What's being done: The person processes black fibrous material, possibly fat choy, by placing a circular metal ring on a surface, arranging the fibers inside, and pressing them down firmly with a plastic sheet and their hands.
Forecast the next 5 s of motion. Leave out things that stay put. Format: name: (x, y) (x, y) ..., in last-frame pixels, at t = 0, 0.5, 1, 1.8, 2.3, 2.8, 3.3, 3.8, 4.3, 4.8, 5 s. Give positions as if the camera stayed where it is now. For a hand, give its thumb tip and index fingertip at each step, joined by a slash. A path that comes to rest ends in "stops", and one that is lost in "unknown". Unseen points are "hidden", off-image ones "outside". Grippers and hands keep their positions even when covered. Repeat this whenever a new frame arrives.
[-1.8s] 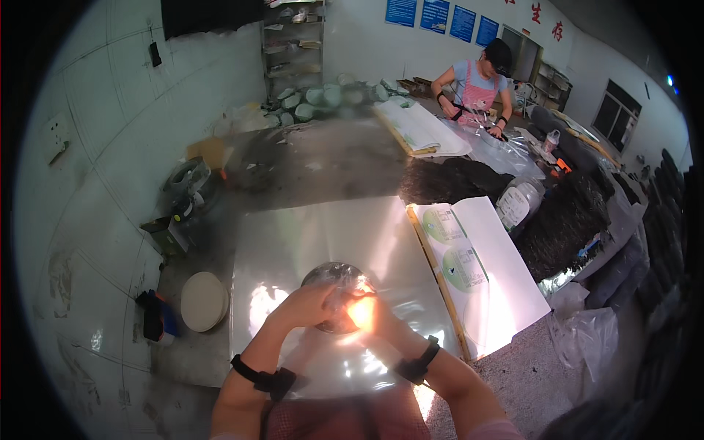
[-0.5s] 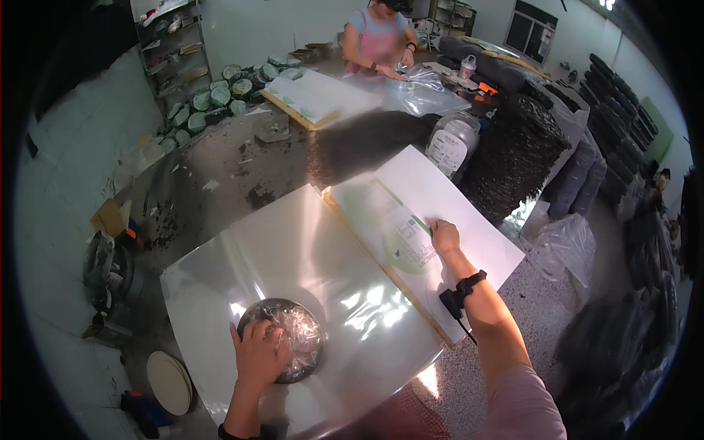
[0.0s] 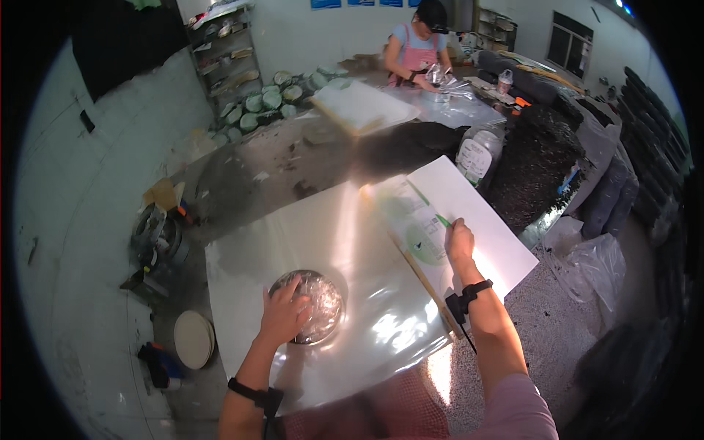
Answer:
metal ring mold: (305, 307) (305, 307) (305, 307) (305, 307) (305, 307) (313, 309) (273, 293) (233, 283) (233, 283) (243, 282) (282, 292)
plastic-wrapped black fiber cake: (308, 308) (308, 308) (308, 308) (308, 308) (308, 308) (308, 308) (308, 308) (313, 309) (315, 354) hidden hidden
round green and white label: (427, 234) (306, 286) (307, 299) (308, 298) (309, 301) (309, 308) (291, 318) (314, 305) (321, 353) hidden hidden
left hand: (310, 311)/(306, 302) (320, 310)/(314, 291) (312, 304)/(310, 281) (300, 322)/(293, 299) (302, 326)/(285, 302) (287, 323)/(285, 307) (233, 317)/(227, 296) (280, 302)/(269, 296) (284, 390)/(278, 387) (295, 398)/(289, 394) (304, 406)/(293, 399)
right hand: (447, 228)/(452, 229) (308, 261)/(325, 252) (312, 299)/(310, 271) (300, 309)/(289, 286) (306, 315)/(287, 299) (303, 338)/(287, 310) (293, 329)/(279, 306) (334, 347)/(326, 321) (322, 320)/(318, 295) (258, 318)/(259, 298) (301, 328)/(305, 320)

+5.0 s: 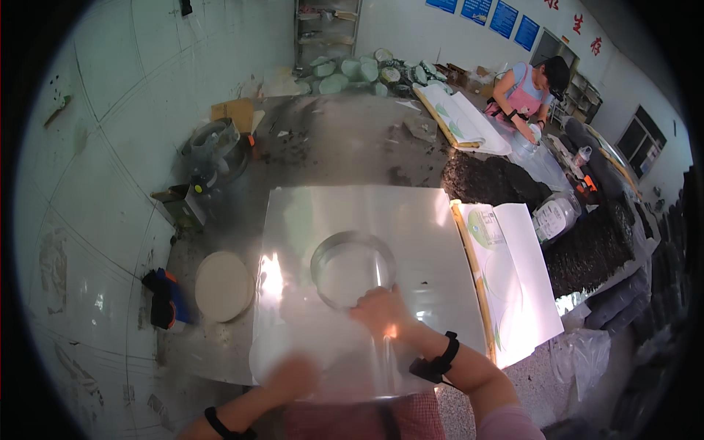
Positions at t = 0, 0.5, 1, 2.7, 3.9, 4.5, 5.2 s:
metal ring mold: (353, 272) (459, 310) (473, 334) (383, 307) stops
beige paper disc: (222, 286) (222, 286) (222, 286) (223, 283) (244, 273) (386, 298) (384, 299)
black fiber disc: hidden hidden hidden (474, 181) (483, 260) (487, 267) (439, 254)
left hand: (319, 391)/(309, 381) (313, 370)/(314, 370) (321, 366)/(320, 361) (224, 320)/(208, 300) (235, 282)/(233, 267) (370, 329)/(392, 294) (385, 300)/(392, 279)
right hand: (357, 314)/(361, 307) (475, 339)/(463, 341) (499, 360)/(482, 364) (456, 191)/(463, 170) (507, 285)/(499, 269) (516, 294)/(509, 279) (462, 300)/(467, 274)

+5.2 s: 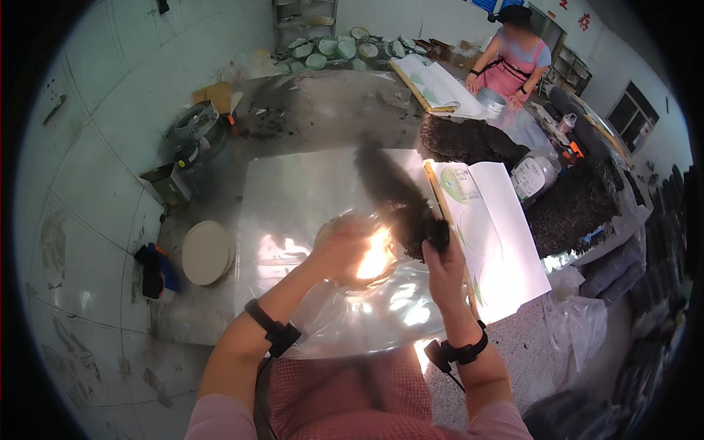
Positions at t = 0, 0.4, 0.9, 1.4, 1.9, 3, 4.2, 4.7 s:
black fiber disc: (400, 201) (359, 254) stops
left hand: (357, 254)/(363, 233) (332, 242)/(339, 235) (345, 267)/(346, 256) (324, 244)/(328, 236) (324, 256)/(324, 252) (361, 256)/(355, 246) (358, 274)/(356, 244) (355, 279)/(357, 252)
right hand: (429, 247)/(431, 220) (363, 301)/(351, 280) (363, 267)/(362, 252) (341, 268)/(336, 239) (343, 285)/(326, 258) (353, 258)/(347, 246) (366, 348)/(361, 327) (359, 267)/(361, 253)

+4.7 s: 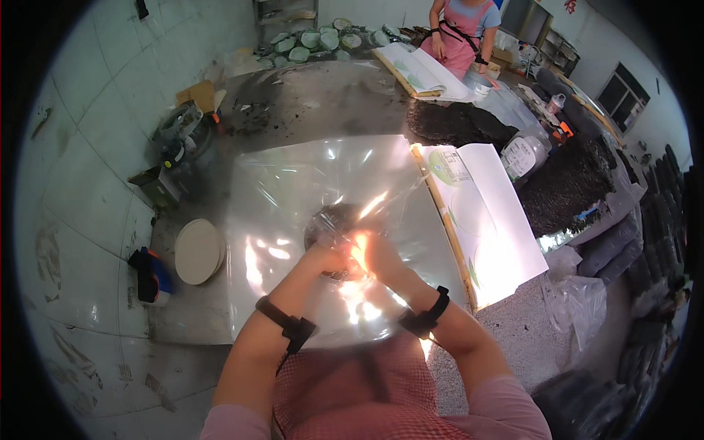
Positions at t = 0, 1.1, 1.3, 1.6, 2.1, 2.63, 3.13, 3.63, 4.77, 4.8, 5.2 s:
round green and white label: (448, 166) (448, 166) (448, 166) (448, 166) (448, 166) (448, 166) (448, 166) (448, 166) (431, 171) (433, 171) (445, 169)
left hand: (346, 267)/(346, 240) (343, 251)/(342, 232) (344, 252)/(343, 224) (343, 255)/(343, 219) (348, 254)/(345, 236) (345, 246)/(340, 240) (344, 245)/(346, 224) (353, 253)/(359, 235) (362, 247)/(354, 229) (362, 245)/(354, 230) (354, 259)/(352, 237)
right hand: (348, 254)/(349, 240) (348, 261)/(352, 258) (372, 262)/(369, 257) (375, 229)/(373, 223) (346, 225)/(339, 231) (354, 241)/(346, 221) (358, 235)/(352, 217) (379, 240)/(380, 214) (457, 169)/(461, 177) (458, 169)/(461, 177) (464, 170)/(465, 172)

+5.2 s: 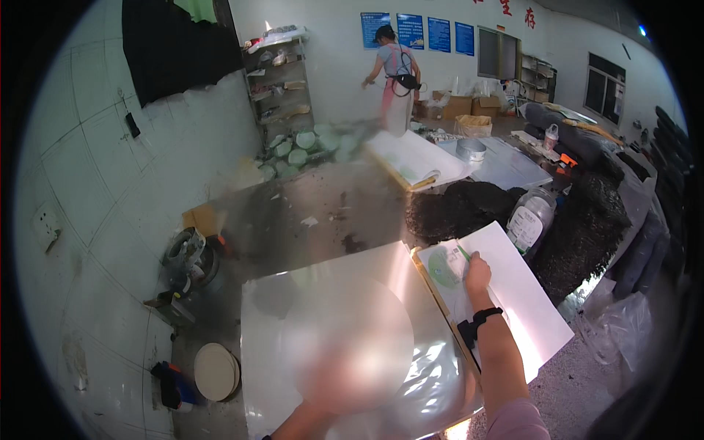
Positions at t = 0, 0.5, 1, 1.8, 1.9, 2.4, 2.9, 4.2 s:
metal ring mold: (347, 373) (347, 373) (347, 373) (350, 376) (351, 380) (289, 373) (318, 367) (448, 360)
round green and white label: (449, 264) (362, 345) (358, 367) (355, 371) (354, 370) (366, 355) (313, 320) hidden
clear plastic sheet: hidden (350, 379) (350, 379) (350, 379) (350, 379) (367, 357) (314, 323) hidden
black fiber disc: (348, 374) (348, 374) (348, 374) (348, 374) (348, 374) (366, 360) (311, 325) hidden
clear plastic sheet: hidden hidden hidden hidden hidden (353, 356) (353, 356) (339, 360)
left hand: (360, 382)/(355, 363) (362, 376)/(352, 354) (361, 378)/(351, 354) (323, 374)/(319, 355) (326, 376)/(322, 355) (266, 383)/(258, 371) outside/(300, 434) outside/(305, 439)
right hand: (469, 259)/(470, 260) (374, 320)/(386, 318) (349, 357)/(354, 334) (344, 393)/(329, 369) (346, 385)/(330, 364) (385, 372)/(402, 349) (356, 328)/(358, 291) (461, 404)/(449, 401)

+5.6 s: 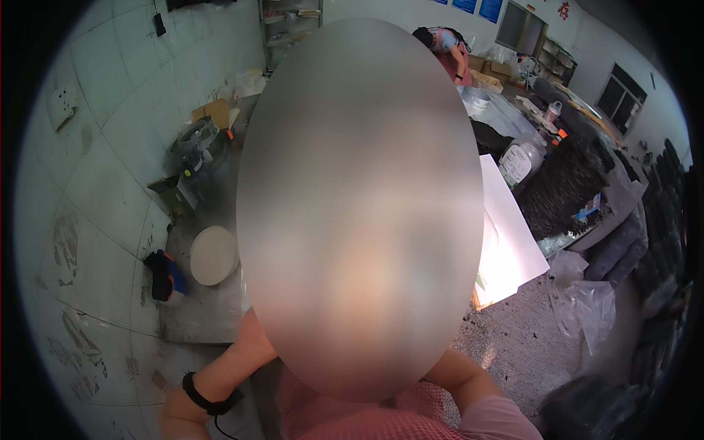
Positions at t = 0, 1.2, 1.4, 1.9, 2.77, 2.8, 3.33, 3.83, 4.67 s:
clear plastic sheet: hidden hidden (350, 251) (350, 251) (363, 247) (360, 245) (354, 241) (358, 232) (358, 232)
beige paper disc: (213, 255) (207, 264) (210, 240) (350, 242) (363, 244) (361, 243) (352, 242) hidden hidden
black fiber disc: hidden (467, 102) (455, 123) (446, 182) (435, 176) (431, 176) (431, 185) (361, 199) (365, 198)
left hand: (290, 324)/(296, 313) (215, 292)/(206, 279) (219, 269)/(218, 254) (337, 271)/(349, 260) (373, 273)/(374, 240) (367, 273)/(373, 239) (355, 253)/(342, 257) (359, 248)/(351, 241) (364, 263)/(362, 237)
right hand: (340, 311)/(342, 292) (471, 125)/(471, 120) (478, 151)/(476, 143) (482, 219)/(476, 203) (470, 221)/(463, 203) (468, 222)/(460, 205) (457, 235)/(453, 222) (371, 246)/(372, 229) (380, 242)/(381, 227)

